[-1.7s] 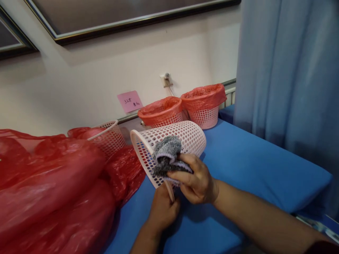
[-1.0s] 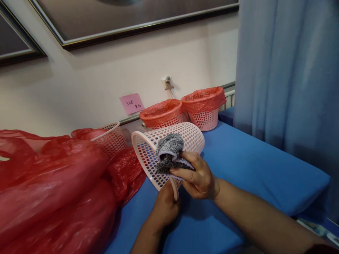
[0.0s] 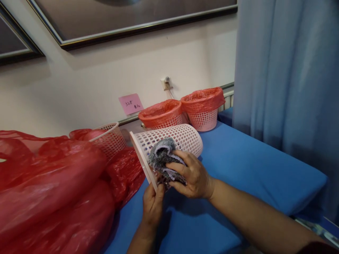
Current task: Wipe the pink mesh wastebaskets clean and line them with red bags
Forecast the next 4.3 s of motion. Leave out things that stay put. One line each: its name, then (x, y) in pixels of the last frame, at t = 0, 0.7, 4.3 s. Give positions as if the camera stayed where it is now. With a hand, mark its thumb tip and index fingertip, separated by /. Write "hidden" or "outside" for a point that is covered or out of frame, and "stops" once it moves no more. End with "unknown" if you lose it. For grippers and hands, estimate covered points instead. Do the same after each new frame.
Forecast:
gray cleaning cloth: (164, 159) (165, 158) (194, 137)
left hand: (162, 183)/(165, 171) (175, 195)/(178, 194) unknown
right hand: (175, 180)/(165, 168) (182, 173)/(170, 161) (197, 146)/(195, 134)

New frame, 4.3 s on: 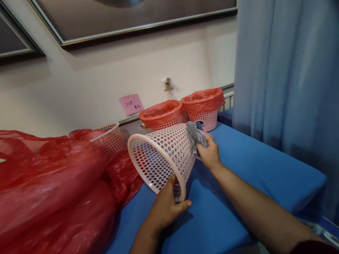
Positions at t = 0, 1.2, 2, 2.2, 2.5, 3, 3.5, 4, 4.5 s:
pink mesh wastebasket: hidden (170, 149) (171, 149) (172, 150) (170, 154) (169, 149) (167, 154) stops
gray cleaning cloth: (196, 136) (170, 156) (165, 174) (162, 175) (201, 133) (165, 158) (195, 134) (201, 136) (189, 133)
right hand: (199, 145)/(197, 134) (188, 169)/(179, 154) (183, 191)/(168, 180) (181, 187)/(167, 177) (204, 140)/(203, 129) (173, 181)/(170, 161) (189, 146)/(202, 126) (205, 135)/(203, 129) (188, 149)/(192, 131)

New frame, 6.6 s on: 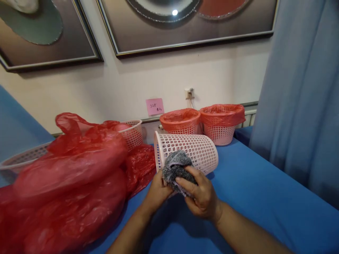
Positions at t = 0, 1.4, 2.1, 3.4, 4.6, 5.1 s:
pink mesh wastebasket: (185, 152) (175, 158) (178, 157) (184, 155) (178, 159) (176, 158)
gray cleaning cloth: (177, 169) (208, 150) (216, 151) (177, 177) (217, 150) (187, 165)
left hand: (183, 183)/(181, 171) (179, 189)/(184, 178) (181, 191)/(186, 178) (184, 202)/(184, 185) (186, 199)/(194, 185) (187, 205)/(196, 194)
right hand: (189, 191)/(177, 179) (206, 161)/(208, 149) (213, 156)/(218, 147) (189, 200)/(178, 187) (214, 156)/(217, 148) (196, 184)/(190, 170)

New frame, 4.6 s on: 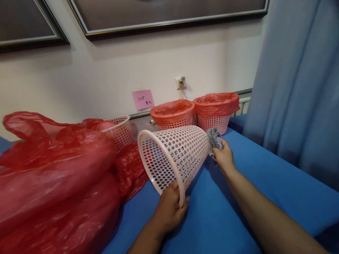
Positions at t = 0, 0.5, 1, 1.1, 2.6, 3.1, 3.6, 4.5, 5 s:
pink mesh wastebasket: (175, 156) (173, 155) (171, 164) (168, 161) (173, 156) (174, 157) (174, 157) (173, 156) (179, 149)
gray cleaning cloth: (214, 141) (187, 162) (201, 143) (192, 154) (212, 143) (182, 170) (215, 139) (211, 141) (174, 176)
left hand: (187, 198)/(194, 182) (189, 203)/(197, 190) (202, 222)/(198, 189) (201, 222)/(198, 187) (186, 200)/(192, 177) unknown
right hand: (212, 148)/(213, 139) (198, 182)/(191, 168) (206, 164)/(204, 148) (203, 175)/(197, 161) (210, 147)/(212, 138) (196, 200)/(184, 189) (214, 146)/(214, 136) (211, 149)/(212, 139) (193, 192)/(180, 181)

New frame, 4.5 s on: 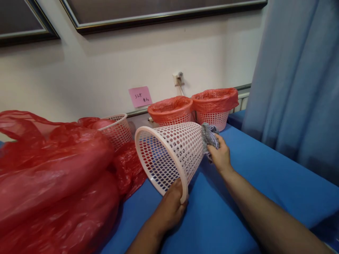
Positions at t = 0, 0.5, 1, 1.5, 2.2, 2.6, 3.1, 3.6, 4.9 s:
pink mesh wastebasket: (171, 153) (177, 146) (169, 152) (175, 149) (173, 148) (177, 151) (174, 150) hidden (173, 148)
gray cleaning cloth: (210, 138) (172, 173) (196, 144) (212, 133) (195, 141) (192, 144) (212, 135) (177, 160) (186, 150)
left hand: (187, 197)/(194, 175) (175, 188)/(176, 178) (181, 189)/(184, 178) (182, 189)/(187, 174) (181, 188)/(190, 175) (187, 196)/(194, 178) (180, 185)/(183, 173) unknown
right hand: (209, 146)/(211, 135) (191, 189)/(178, 179) (202, 160)/(199, 144) (212, 144)/(213, 133) (203, 157)/(199, 142) (203, 164)/(197, 150) (211, 145)/(212, 133) (193, 181)/(184, 166) (197, 170)/(190, 156)

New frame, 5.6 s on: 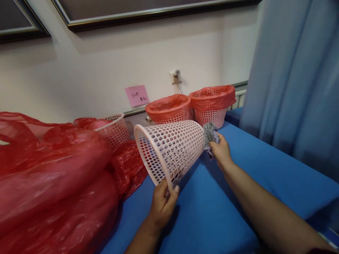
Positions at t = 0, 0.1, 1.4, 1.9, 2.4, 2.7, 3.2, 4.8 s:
pink mesh wastebasket: (171, 149) (169, 150) (171, 147) (167, 156) (173, 147) (170, 150) (170, 146) (173, 145)
gray cleaning cloth: (210, 135) (210, 137) (183, 147) (195, 137) (176, 158) (211, 134) (178, 155) (177, 162)
left hand: (177, 185)/(180, 171) (177, 187)/(180, 172) (180, 198)/(190, 172) (193, 205)/(193, 181) (168, 186)/(171, 171) (175, 187)/(177, 174) (180, 193)/(187, 186) (184, 189)/(182, 176)
right hand: (209, 142)/(211, 133) (208, 142)/(210, 133) (197, 167)/(191, 152) (203, 155)/(201, 140) (193, 174)/(181, 163) (209, 141)/(211, 131) (193, 174)/(183, 162) (190, 183)/(179, 171)

